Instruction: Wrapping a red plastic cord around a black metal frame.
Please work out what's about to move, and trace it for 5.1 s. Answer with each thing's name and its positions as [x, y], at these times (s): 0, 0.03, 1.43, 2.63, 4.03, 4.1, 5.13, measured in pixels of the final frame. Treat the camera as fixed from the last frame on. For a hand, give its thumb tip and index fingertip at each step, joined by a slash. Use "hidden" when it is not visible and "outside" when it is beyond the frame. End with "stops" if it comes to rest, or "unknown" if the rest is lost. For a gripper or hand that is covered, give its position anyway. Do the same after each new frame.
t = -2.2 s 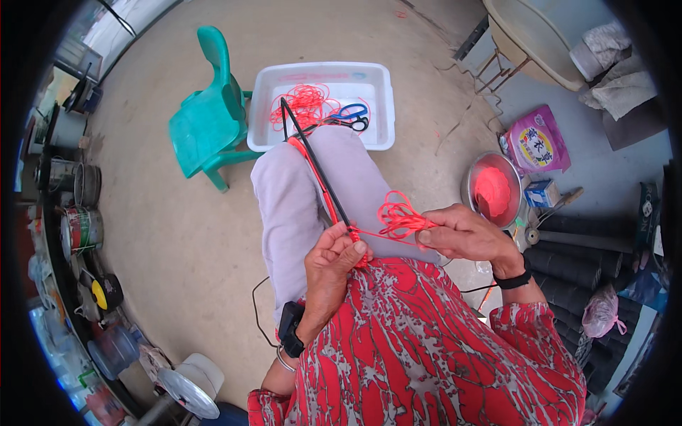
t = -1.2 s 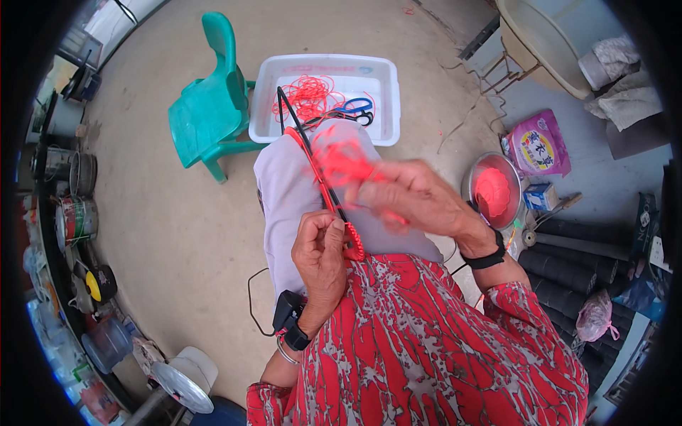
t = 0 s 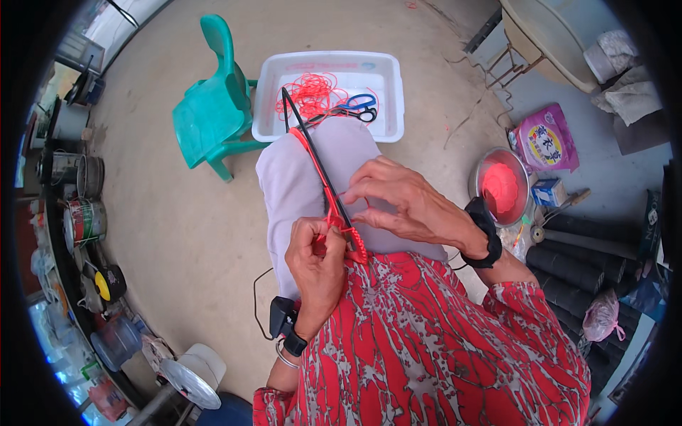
red plastic cord bundle: [328, 232] [329, 233] [461, 229] [324, 229] [351, 217] [369, 207] [395, 227]
left hand: [334, 228]/[334, 234] [332, 228]/[332, 234] [365, 234]/[365, 217] [341, 236]/[337, 214] [345, 230]/[352, 229] [342, 229]/[351, 228] [362, 246]/[358, 228]
right hand: [363, 222]/[357, 207] [360, 223]/[351, 204] [472, 239]/[452, 228] [350, 213]/[336, 205] [374, 223]/[362, 214] [380, 214]/[370, 203] [414, 244]/[384, 270]

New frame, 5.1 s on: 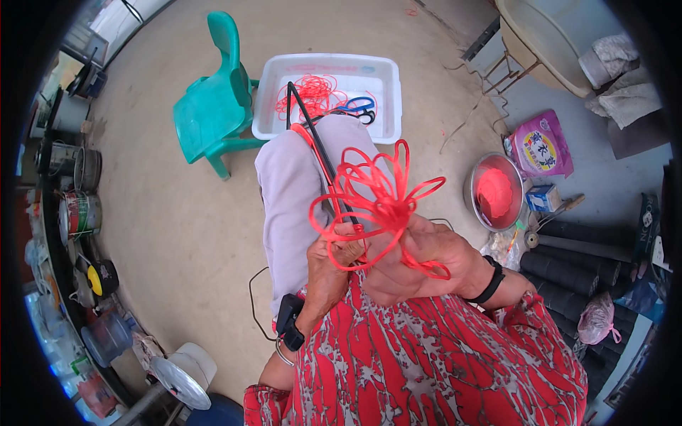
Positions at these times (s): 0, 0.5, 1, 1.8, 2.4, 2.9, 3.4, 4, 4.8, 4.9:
red plastic cord bundle: [389, 213] [309, 136] [446, 68] [340, 222] [335, 225] [328, 226] [490, 112] [589, 203] [308, 226] [312, 225]
left hand: [356, 242]/[352, 225] [341, 229]/[340, 222] [321, 219]/[329, 222] [322, 223]/[330, 225] [320, 227]/[326, 233] [311, 220]/[320, 223] [357, 235]/[362, 223] [363, 238]/[356, 226] [319, 224]/[321, 207] [318, 221]/[321, 210]
right hand: [408, 230]/[378, 256] [337, 142]/[303, 172] [452, 66]/[440, 62] [354, 220]/[356, 211] [357, 213]/[353, 202] [345, 225]/[334, 209] [496, 145]/[480, 137] [578, 210]/[576, 192] [334, 214]/[329, 205] [331, 214]/[326, 204]

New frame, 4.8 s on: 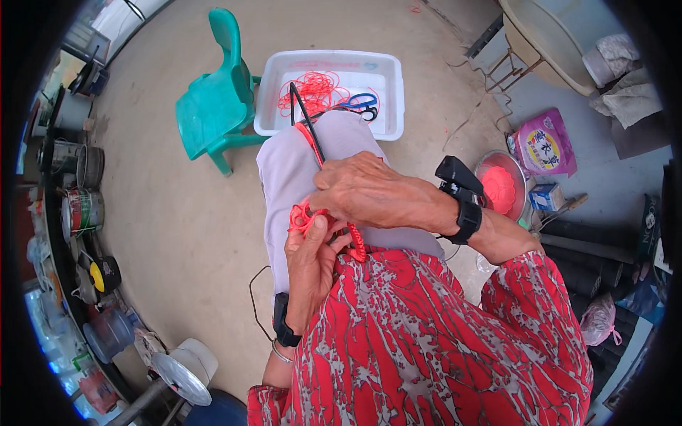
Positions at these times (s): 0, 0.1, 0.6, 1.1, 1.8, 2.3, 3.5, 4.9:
red plastic cord bundle: [309, 219] [313, 219] [320, 218] [345, 210] [429, 180] [220, 323] [380, 227] [331, 211]
black metal frame: [320, 160] [318, 158] [325, 172] stops
left hand: [320, 218]/[322, 201] [319, 214]/[322, 204] [329, 220]/[336, 221] [342, 222]/[349, 221] [358, 229]/[350, 205] [365, 234]/[364, 220] [327, 214]/[340, 216] [319, 220]/[326, 222]
right hand: [335, 208]/[330, 198] [332, 208]/[327, 198] [361, 222]/[357, 214] [374, 213]/[363, 199] [429, 212]/[383, 212] [243, 335]/[210, 339] [400, 221]/[404, 217] [355, 216]/[344, 203]

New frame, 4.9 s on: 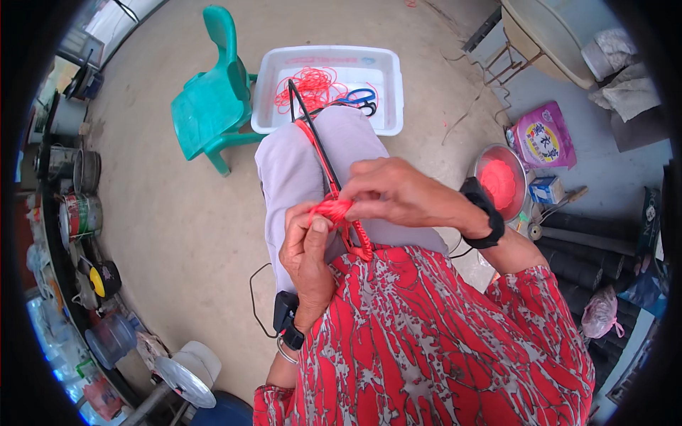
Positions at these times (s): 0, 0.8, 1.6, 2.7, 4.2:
red plastic cord bundle: [332, 210] [475, 208] [479, 162] [547, 117] [340, 205]
left hand: [321, 219]/[328, 221] [360, 225]/[358, 200] [341, 216]/[361, 217] [350, 215]/[361, 217] [344, 216]/[346, 215]
right hand: [357, 214]/[346, 201] [480, 225]/[465, 210] [491, 178]/[476, 182] [555, 116]/[549, 107] [368, 219]/[358, 208]

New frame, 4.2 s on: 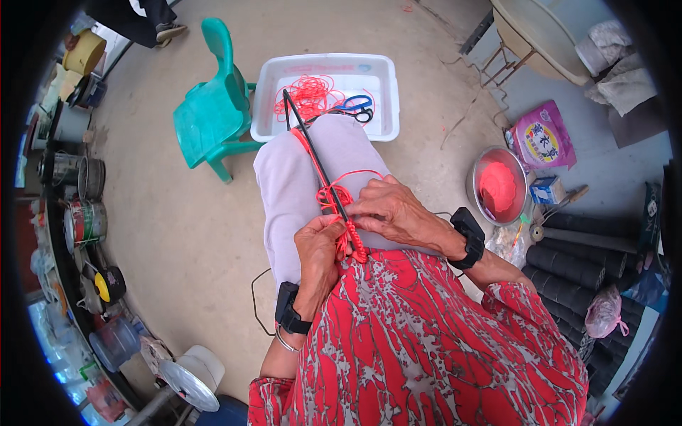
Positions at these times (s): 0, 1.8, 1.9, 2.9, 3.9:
red plastic cord bundle: [336, 211] [125, 231] [135, 206] [343, 208] [332, 222]
left hand: [340, 222]/[342, 221] [347, 224]/[340, 208] [346, 224]/[339, 208] [336, 220]/[341, 224] [325, 222]/[330, 229]
right hand: [362, 224]/[352, 214] [149, 277]/[171, 327] [151, 244]/[171, 301] [358, 212]/[362, 205] [351, 224]/[344, 215]

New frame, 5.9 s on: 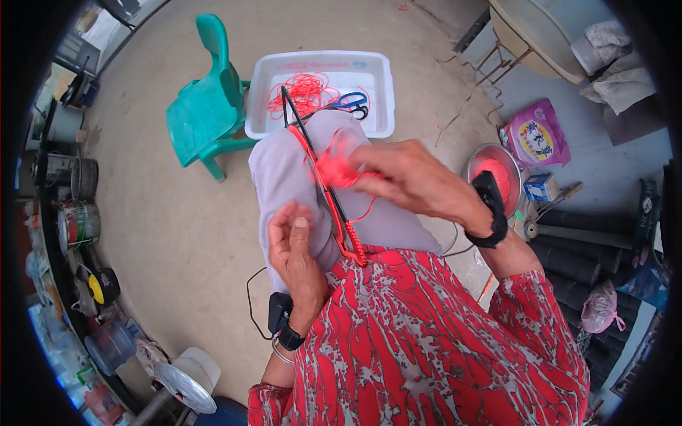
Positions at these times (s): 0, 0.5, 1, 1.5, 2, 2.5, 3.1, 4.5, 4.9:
red plastic cord bundle: [338, 169] [321, 199] [331, 214] [340, 218] [355, 194] [366, 215] [309, 311] [375, 205] [347, 213]
left hand: [308, 220]/[303, 206] [311, 202]/[310, 199] [327, 212]/[328, 214] [340, 219]/[345, 220] [327, 236]/[324, 216] [355, 229]/[358, 213] [352, 225]/[352, 220] [308, 211]/[319, 218] [331, 220]/[338, 227]
right hand: [362, 181]/[358, 168] [341, 196]/[337, 183] [359, 216]/[355, 210] [363, 225]/[352, 214] [372, 192]/[364, 183] [372, 246]/[355, 245] [340, 318]/[326, 308] [397, 196]/[397, 196] [357, 219]/[357, 207]

